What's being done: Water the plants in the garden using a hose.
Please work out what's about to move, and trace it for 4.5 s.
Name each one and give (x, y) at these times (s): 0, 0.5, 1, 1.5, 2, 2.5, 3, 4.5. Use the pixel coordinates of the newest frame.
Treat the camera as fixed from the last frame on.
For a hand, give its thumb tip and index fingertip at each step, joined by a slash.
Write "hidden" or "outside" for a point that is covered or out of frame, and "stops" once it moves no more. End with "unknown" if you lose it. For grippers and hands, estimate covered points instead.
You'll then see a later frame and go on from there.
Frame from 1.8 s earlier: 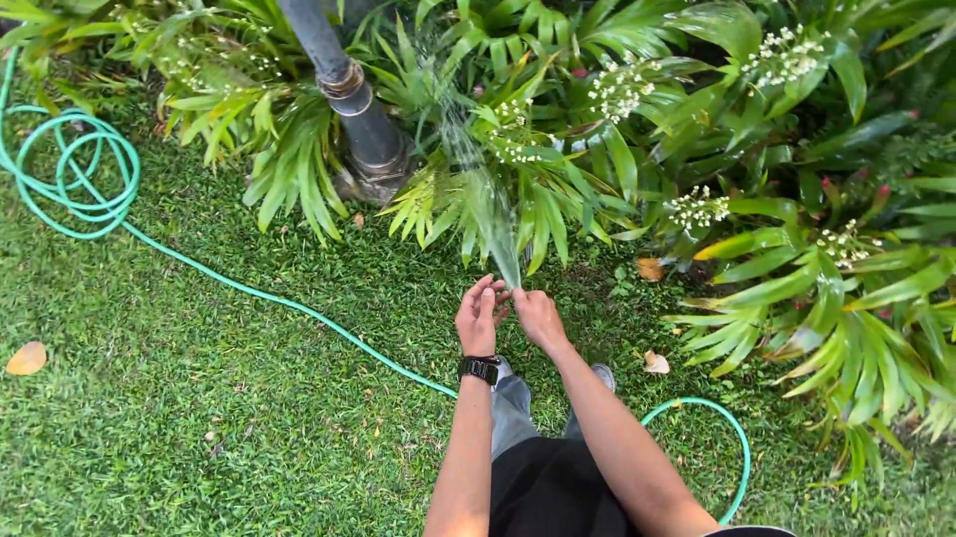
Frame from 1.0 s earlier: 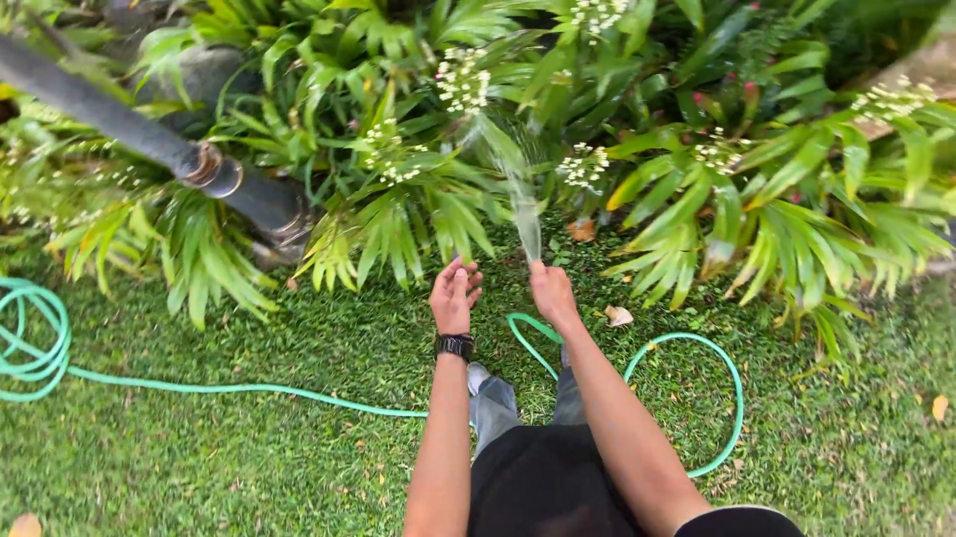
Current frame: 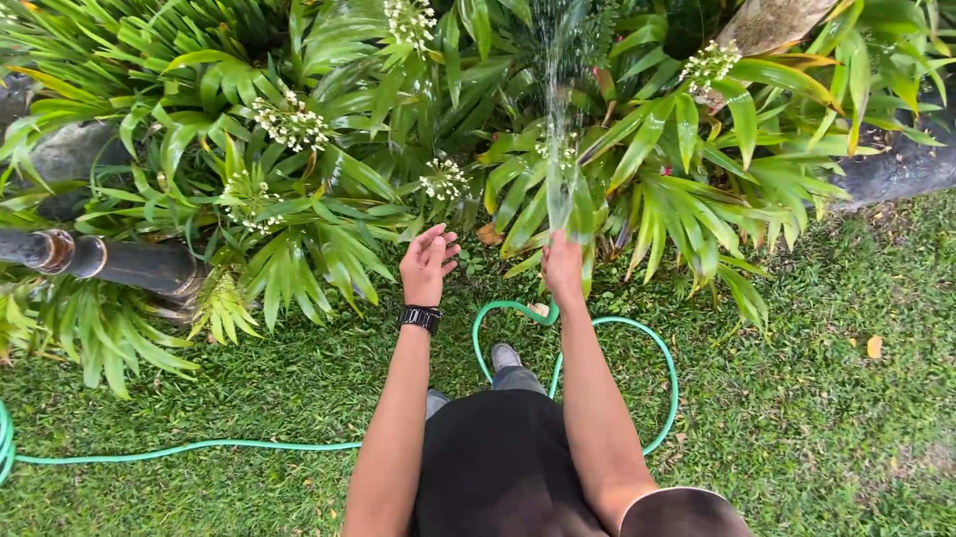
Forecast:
green garden hose: (505, 304) (488, 323) (440, 348) (414, 346) (390, 382) (473, 357) (552, 339) (503, 341)
left hand: (438, 239)/(441, 228) (450, 267)/(451, 257) (386, 299)/(388, 288) (270, 340)/(274, 327) (304, 321)/(313, 313) (415, 291)/(423, 284) (529, 273)/(532, 267) (494, 307)/(499, 301)
right hand: (554, 238)/(551, 252) (504, 265)/(510, 292) (429, 293)/(442, 315) (351, 329)/(371, 348) (396, 307)/(396, 332) (529, 318)/(511, 343) (624, 293)/(607, 315) (545, 338)/(538, 357)

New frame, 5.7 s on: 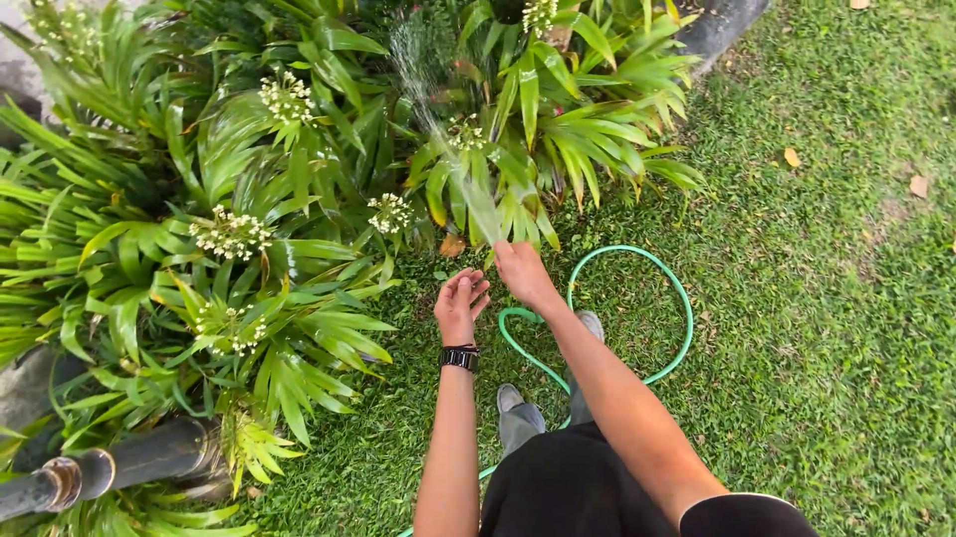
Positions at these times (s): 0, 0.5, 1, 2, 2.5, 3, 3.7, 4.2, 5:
green garden hose: (511, 313) (538, 311) (706, 234) (942, 83) outside outside outside outside outside
left hand: (465, 279)/(469, 271) (503, 246)/(510, 246) (688, 159)/(689, 162) (913, 4)/(909, 7) outside outside outside outside outside
right hand: (500, 243)/(504, 272) (540, 229)/(538, 258) (728, 157)/(717, 182) outside/(934, 25) outside outside outside outside outside

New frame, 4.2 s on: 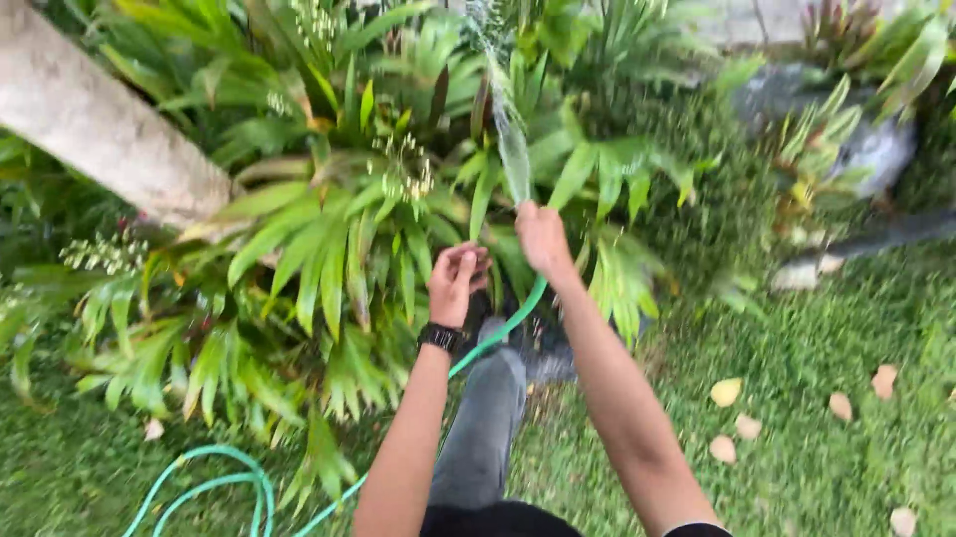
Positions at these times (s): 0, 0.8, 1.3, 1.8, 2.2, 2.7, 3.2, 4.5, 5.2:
green garden hose: (511, 322) (593, 171) (563, 169) (558, 166) (539, 160) (495, 189) (499, 160) (463, 156) (463, 153)
left hand: (469, 254)/(473, 247) (561, 42)/(563, 46) (512, 105)/(510, 107) (482, 100)/(479, 107) (464, 95)/(458, 95) (421, 119)/(413, 116) (432, 116)/(428, 114) (389, 109)/(376, 109) (397, 119)/(388, 116)
right hand: (528, 202)/(524, 232) (604, 51)/(598, 89) (527, 77)/(508, 107) (497, 80)/(505, 118) (469, 79)/(486, 115) (432, 117)/(443, 124) (436, 87)/(444, 128) (385, 97)/(403, 127) (392, 91)/(414, 134)

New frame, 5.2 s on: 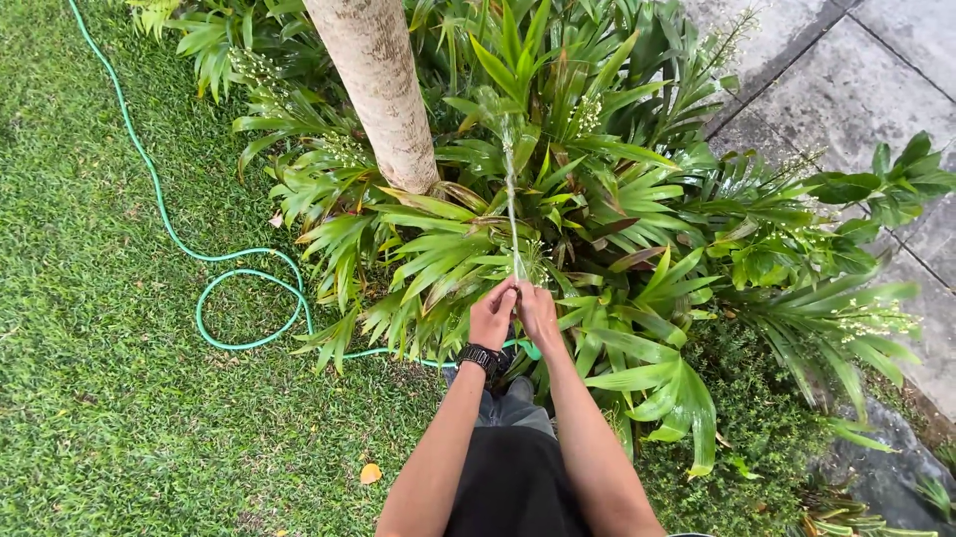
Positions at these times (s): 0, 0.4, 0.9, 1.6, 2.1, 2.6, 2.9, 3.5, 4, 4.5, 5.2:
green garden hose: (524, 346) (526, 348) (525, 343) (531, 341) (555, 352) (527, 353) (527, 351) (529, 350) (533, 350) (527, 351) (496, 355)
left hand: (512, 293)/(514, 279) (515, 291)/(516, 278) (511, 287)/(513, 275) (512, 264)/(514, 250) (531, 284)/(533, 272) (539, 305)/(542, 293) (539, 305)/(541, 293) (541, 310)/(545, 298) (543, 314)/(547, 301) (537, 311)/(540, 299) (479, 289)/(481, 276)
right hand: (524, 279)/(516, 302) (525, 281)/(518, 303) (525, 275)/(521, 305) (550, 256)/(546, 286) (593, 291)/(581, 319) (558, 300)/(543, 312) (566, 299)/(551, 323) (556, 304)/(542, 313) (555, 307)/(544, 308) (544, 304)/(538, 305) (485, 272)/(482, 300)

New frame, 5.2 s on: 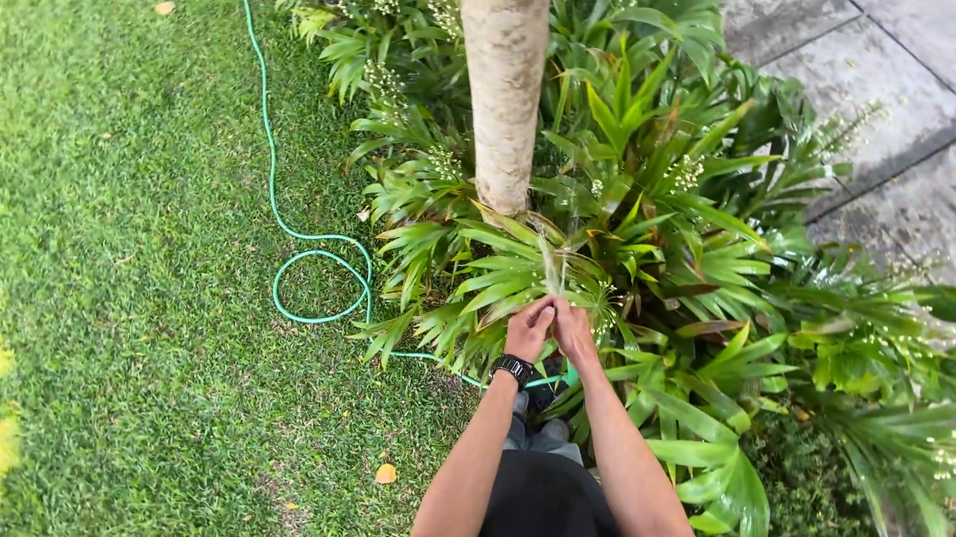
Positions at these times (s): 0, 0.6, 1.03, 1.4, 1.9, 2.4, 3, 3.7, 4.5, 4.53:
green garden hose: (553, 379) (532, 383) (525, 383) (521, 378) (530, 370) (561, 369) (575, 366) stops
left hand: (550, 310)/(553, 298) (516, 312)/(520, 298) (504, 304)/(506, 291) (497, 295)/(498, 281) (518, 295)/(520, 283) (542, 301)/(543, 290) (572, 304)/(573, 292) (566, 313)/(566, 300) stops
right hand: (560, 295)/(550, 322) (526, 296)/(527, 326) (516, 288)/(519, 324) (513, 282)/(514, 312) (525, 284)/(524, 315) (590, 286)/(584, 313) (605, 292)/(597, 321) (585, 305)/(570, 315) (584, 305)/(579, 331) (583, 305)/(577, 330)

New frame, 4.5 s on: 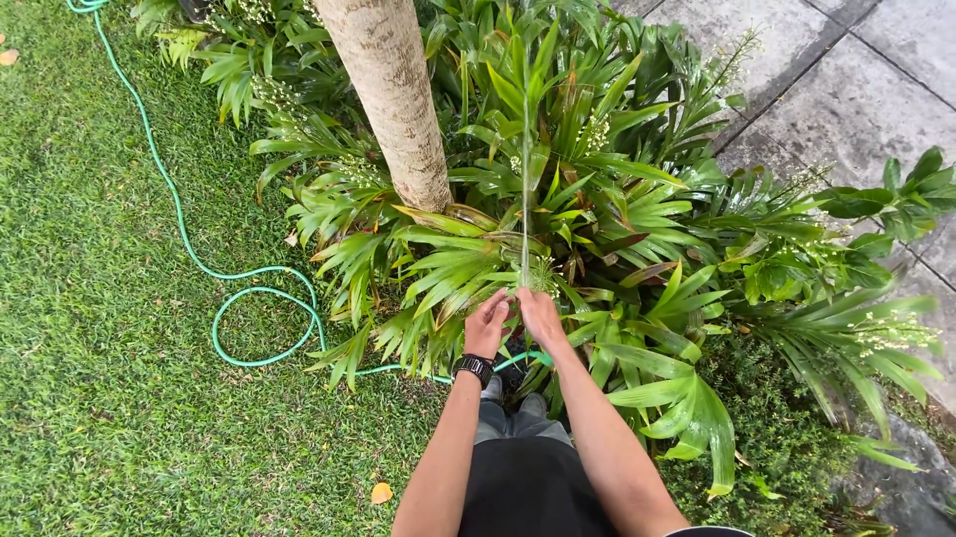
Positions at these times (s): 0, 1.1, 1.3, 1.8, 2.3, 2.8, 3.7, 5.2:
right hand: (523, 288)/(523, 313) (502, 283)/(502, 308) (505, 282)/(505, 310) (525, 272)/(525, 298) (526, 274)/(523, 298) (507, 282)/(504, 304) (531, 279)/(526, 304) (519, 284)/(517, 302)

